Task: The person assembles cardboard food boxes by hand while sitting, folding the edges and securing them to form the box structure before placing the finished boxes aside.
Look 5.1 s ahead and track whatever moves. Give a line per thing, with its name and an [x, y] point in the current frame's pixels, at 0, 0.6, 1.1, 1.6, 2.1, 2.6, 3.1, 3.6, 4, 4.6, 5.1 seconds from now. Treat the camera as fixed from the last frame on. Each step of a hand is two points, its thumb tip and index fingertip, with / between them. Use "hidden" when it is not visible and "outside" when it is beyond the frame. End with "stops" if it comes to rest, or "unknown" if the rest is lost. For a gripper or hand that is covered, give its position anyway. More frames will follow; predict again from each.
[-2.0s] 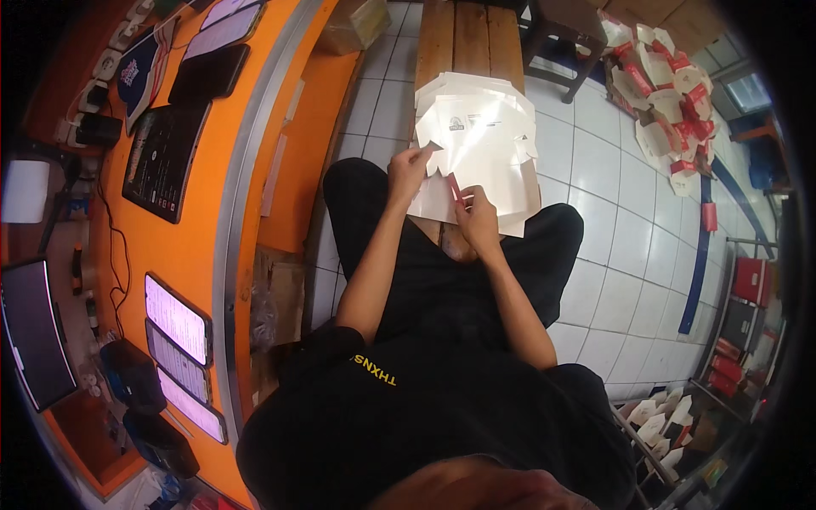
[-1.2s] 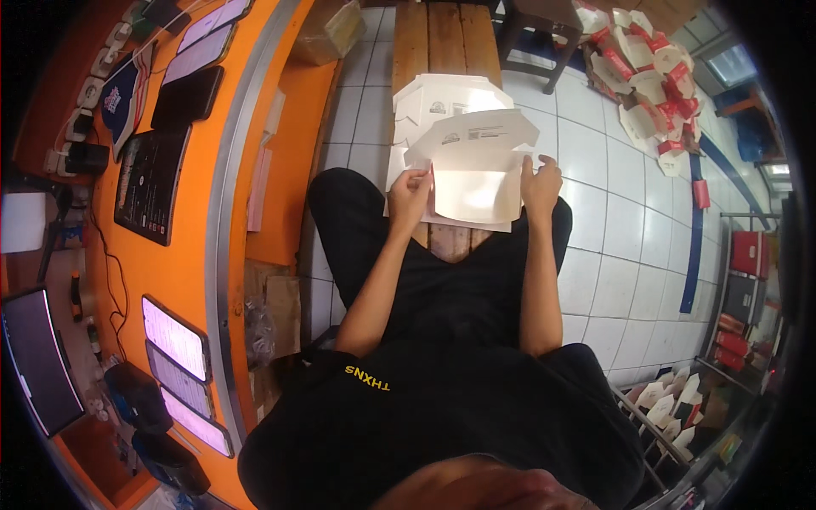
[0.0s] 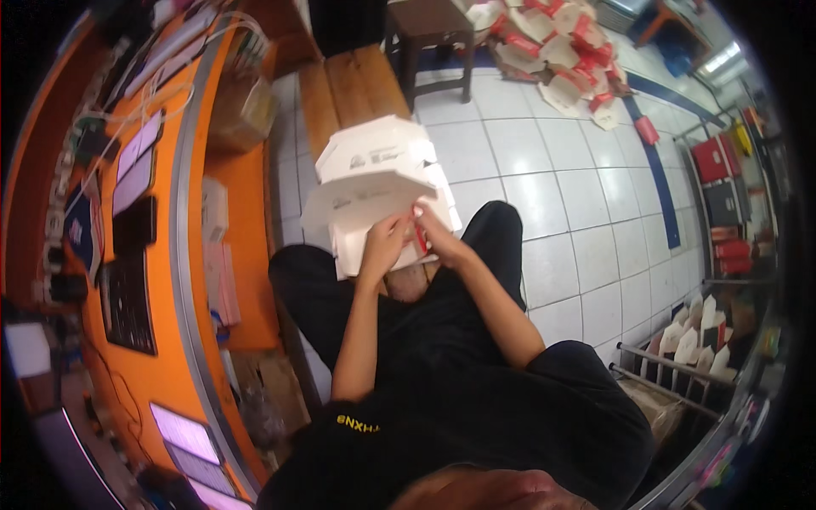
white and red cardboard food box: [372, 217] outside hidden hidden hidden hidden hidden hidden hidden hidden hidden
white and red cardboard food box: [375, 149] [375, 149] [388, 196] [388, 195] [390, 193] [390, 191] [395, 186] [385, 196] [378, 195] [385, 195] [398, 196]
left hand: [404, 217]/[410, 214] [290, 255]/[289, 248] [359, 242]/[334, 234] [379, 243]/[362, 228] [414, 211]/[400, 206] [427, 207]/[427, 199] [404, 217]/[402, 201] [363, 220]/[370, 217] [368, 218]/[365, 211] [387, 224]/[383, 218] [356, 219]/[357, 224]
right hand: [418, 213]/[412, 199] [499, 76]/[514, 72] [430, 219]/[456, 197] [422, 229]/[429, 198] [427, 231]/[428, 208] [448, 229]/[449, 225] [443, 218]/[446, 212] [449, 219]/[448, 207] [426, 234]/[430, 210] [397, 242]/[402, 240] [388, 252]/[389, 245]

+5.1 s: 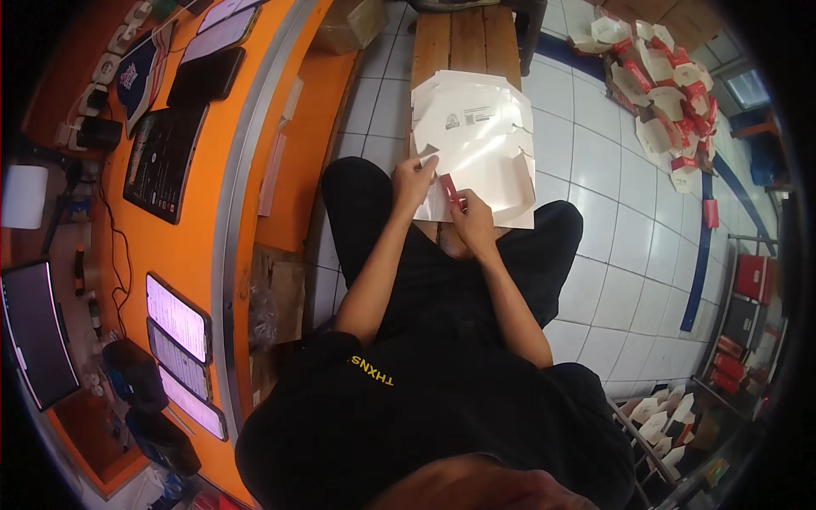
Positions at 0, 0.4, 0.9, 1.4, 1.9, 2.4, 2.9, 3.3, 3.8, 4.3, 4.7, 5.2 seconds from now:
white and red cardboard food box: [477, 156] [491, 178] [476, 164] [458, 168] [446, 173] [513, 173] hidden hidden hidden hidden hidden hidden
white and red cardboard food box: hidden [471, 104] [471, 104] [471, 104] [471, 104] [471, 104] [471, 104] [473, 148] stops
left hand: [434, 159]/[431, 165] [449, 182]/[446, 187] [438, 177]/[428, 179] [493, 186]/[487, 188] [485, 179]/[493, 184] [340, 165]/[358, 170] [404, 170]/[390, 163] [435, 188]/[416, 167] [457, 196]/[437, 168] [439, 177]/[432, 162] [452, 197]/[440, 169] [497, 173]/[494, 175]
right hand: [453, 204]/[456, 197] [449, 199]/[452, 183] [528, 146]/[535, 144] [506, 172]/[506, 177] [493, 185]/[496, 173] [553, 148]/[538, 150] [526, 169]/[553, 167] [504, 193]/[527, 174] [488, 205]/[505, 180] [511, 191]/[518, 177] [491, 205]/[503, 181] [510, 208]/[525, 182]

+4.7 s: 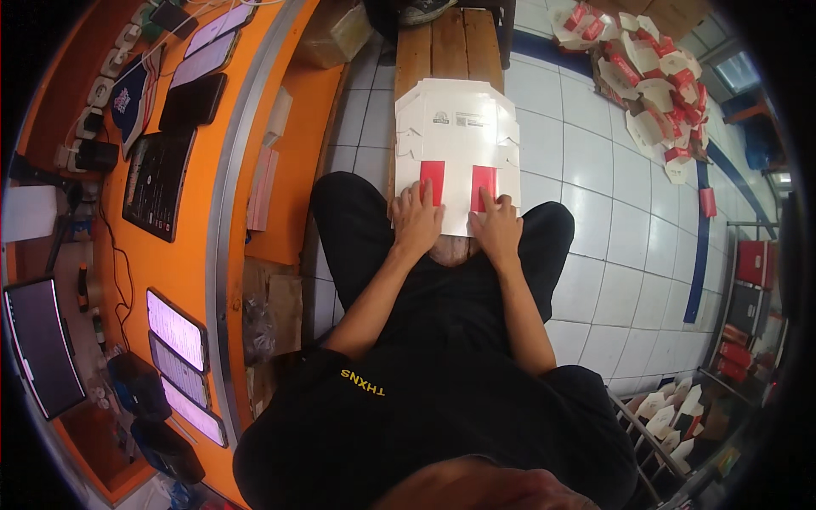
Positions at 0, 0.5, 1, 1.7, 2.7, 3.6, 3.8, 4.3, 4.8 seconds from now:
white and red cardboard food box: [456, 158] [456, 155] [468, 162] [451, 160] [447, 157] [460, 162] [467, 173] [466, 172] [462, 178]
left hand: [440, 203]/[426, 176] [485, 178]/[482, 179] [498, 195]/[501, 183] [418, 163]/[424, 166] [456, 179]/[452, 171] [433, 176]/[428, 171] [429, 178]/[421, 177] [461, 185]/[447, 187] [481, 183]/[486, 191]
right hand: [479, 209]/[490, 185] [498, 212]/[512, 184] [505, 207]/[506, 200] [511, 199]/[514, 191] [465, 205]/[472, 209] [442, 201]/[442, 185] [433, 196]/[436, 179] [506, 156]/[510, 159] [490, 179]/[495, 182]

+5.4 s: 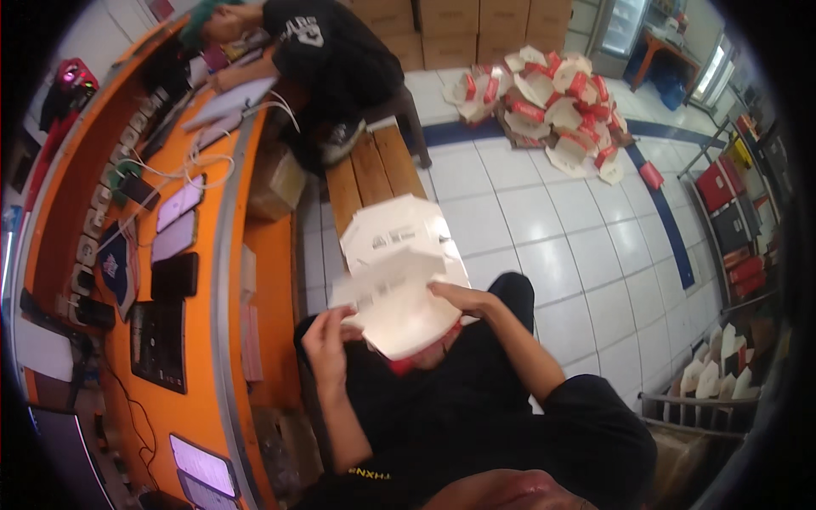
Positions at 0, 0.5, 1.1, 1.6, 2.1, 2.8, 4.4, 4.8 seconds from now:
white and red cardboard food box: [399, 306] [553, 37] hidden hidden hidden hidden hidden hidden
stack of flat cardboard box blanks: [399, 252] [399, 252] [405, 272] [399, 265] [399, 264] [398, 263] [404, 270] [398, 265]
white and red cardboard food box: [395, 232] [395, 232] [409, 268] stops
left hand: [337, 311]/[349, 307] [347, 306]/[342, 305] [395, 312]/[363, 305] [385, 301]/[363, 293] [384, 298]/[363, 290] [385, 295]/[362, 287] [379, 291]/[370, 282] [383, 293]/[377, 288]
right hand: [427, 291]/[420, 293] [494, 202]/[518, 178] [461, 286]/[479, 262] [458, 268]/[472, 247] [455, 268]/[471, 251] [454, 268]/[470, 249] [453, 266]/[464, 254] [454, 273]/[461, 267]

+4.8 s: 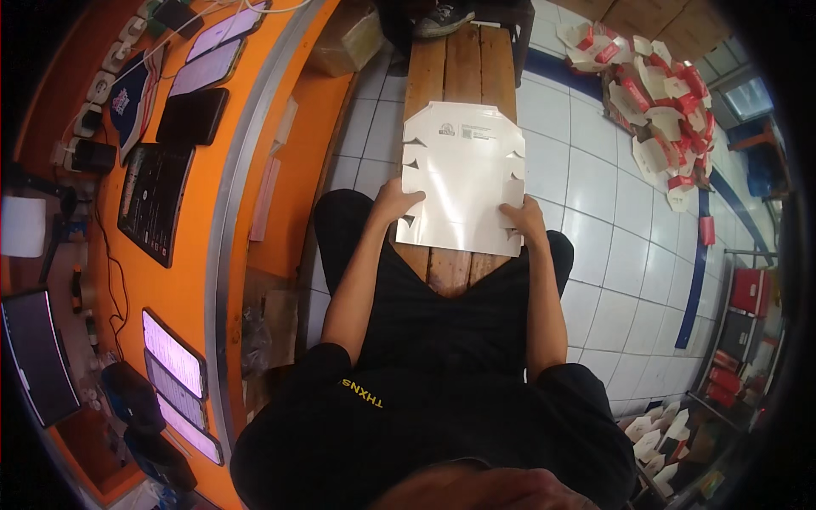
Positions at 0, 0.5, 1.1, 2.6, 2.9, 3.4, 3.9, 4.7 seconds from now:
stack of flat cardboard box blanks: [462, 178] [464, 184] [462, 176] [458, 183] [462, 179] [461, 193] [467, 195] [459, 201]
white and red cardboard food box: [462, 177] [464, 183] [462, 173] [458, 181] [462, 177] [462, 193] [467, 195] [459, 214]
left hand: [422, 195]/[417, 187] [427, 195]/[424, 187] [412, 201]/[413, 194] [446, 255]/[442, 230] [442, 245]/[440, 237] [461, 252]/[458, 213] [463, 254]/[464, 195] [460, 252]/[452, 199]
right hand: [504, 207]/[510, 203] [495, 203]/[498, 202] [510, 217]/[515, 202] [482, 250]/[476, 238] [469, 248]/[477, 239] [471, 157]/[481, 124] [481, 161]/[485, 134] [480, 185]/[474, 174]

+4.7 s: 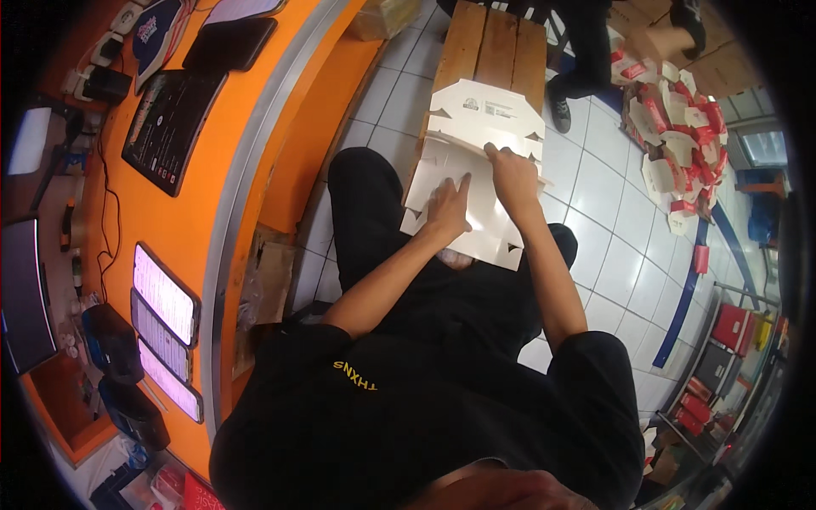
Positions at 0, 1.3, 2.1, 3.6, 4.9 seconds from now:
stack of flat cardboard box blanks: [474, 178] [482, 153] stops
white and red cardboard food box: [472, 191] [483, 157] [482, 155] [474, 146] [481, 133]
left hand: [467, 229]/[467, 176] [438, 190]/[423, 165] [486, 184]/[480, 165] [410, 146]/[408, 147] [471, 158]/[467, 156]
right hand: [498, 165]/[493, 155] [518, 200]/[541, 188] [511, 216]/[511, 188] [520, 199]/[521, 200] [475, 184]/[481, 186]

